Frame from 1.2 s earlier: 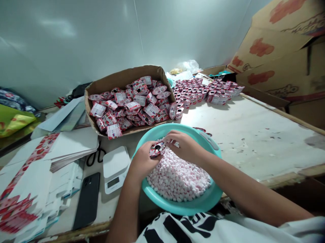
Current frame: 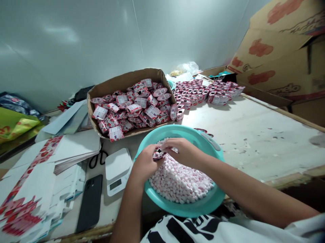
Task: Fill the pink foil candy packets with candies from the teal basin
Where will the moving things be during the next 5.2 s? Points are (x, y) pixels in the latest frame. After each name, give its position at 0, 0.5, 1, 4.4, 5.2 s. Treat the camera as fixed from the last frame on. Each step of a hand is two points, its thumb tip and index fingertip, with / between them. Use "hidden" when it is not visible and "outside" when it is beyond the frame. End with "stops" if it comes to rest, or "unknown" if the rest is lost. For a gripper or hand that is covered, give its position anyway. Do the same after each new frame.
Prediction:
left hand: (163, 159)/(165, 147) (163, 159)/(164, 148) (163, 157)/(163, 149) (162, 154)/(156, 146) (163, 157)/(158, 144)
right hand: (166, 149)/(162, 152) (166, 148)/(160, 149) (164, 154)/(156, 153) (193, 186)/(180, 172) (169, 158)/(160, 142)

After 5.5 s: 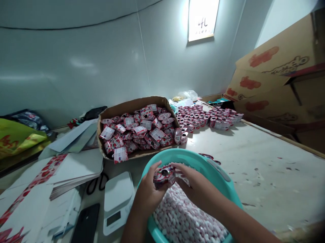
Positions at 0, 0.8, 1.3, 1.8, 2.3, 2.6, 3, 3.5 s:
pink foil candy packet: (165, 176) (121, 171) (118, 183) stops
pink foil candy packet: (120, 155) (120, 155) (120, 155) (118, 149) (165, 176) (170, 179) (168, 178) (159, 174)
left hand: (169, 182)/(162, 164) (128, 171)/(113, 160) (114, 159)/(104, 154) (125, 156)/(113, 145) (165, 180)/(164, 162) (170, 180)/(168, 165) (175, 199)/(164, 164) (170, 182)/(154, 174)
right hand: (177, 177)/(169, 164) (182, 209)/(170, 189) (184, 219)/(170, 199) (198, 242)/(174, 210) (183, 213)/(179, 207) (172, 185)/(173, 182) (169, 181)/(170, 177) (173, 172)/(171, 171)

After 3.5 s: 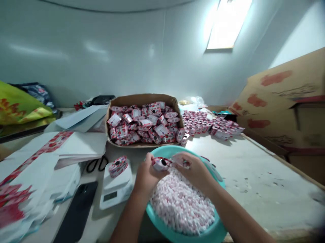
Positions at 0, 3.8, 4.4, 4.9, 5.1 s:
left hand: (170, 173)/(156, 163) (166, 175)/(164, 168) (164, 174)/(161, 166) (162, 175)/(162, 170) (162, 175)/(162, 171)
right hand: (175, 163)/(173, 163) (167, 170)/(164, 164) (195, 217)/(174, 183) unknown

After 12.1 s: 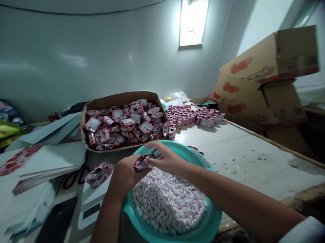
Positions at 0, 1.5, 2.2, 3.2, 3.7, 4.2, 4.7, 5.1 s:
pink foil candy packet: (143, 163) (83, 163) (83, 162) (144, 163) stops
left hand: (150, 166)/(143, 165) (85, 167)/(79, 156) (85, 166)/(78, 158) (147, 168)/(143, 155) (147, 166)/(142, 155) (147, 167)/(142, 155) (146, 166)/(142, 155) (144, 167)/(140, 155)
right hand: (146, 162)/(144, 151) (116, 169)/(116, 158) (155, 186)/(146, 174) (150, 153)/(148, 153) (149, 156)/(145, 157) (149, 158)/(143, 157) (148, 159)/(141, 155) (150, 157)/(148, 157)

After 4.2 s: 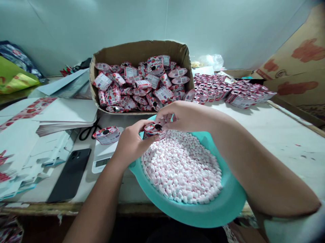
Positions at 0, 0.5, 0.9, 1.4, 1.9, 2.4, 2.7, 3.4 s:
pink foil candy packet: (155, 131) (154, 130) (155, 130) (155, 129) (153, 129) (148, 125) (141, 125) (142, 124)
left hand: (160, 136)/(155, 123) (159, 136)/(155, 123) (156, 136)/(154, 122) (155, 136)/(153, 121) (158, 135)/(154, 122) (152, 131)/(147, 118) (142, 132)/(137, 116) (109, 138)/(105, 124)
right hand: (164, 128)/(157, 126) (163, 128)/(154, 123) (166, 127)/(162, 126) (172, 137)/(176, 134) (163, 126)/(161, 130) (146, 130)/(141, 118) (141, 132)/(138, 116) (141, 128)/(140, 109)

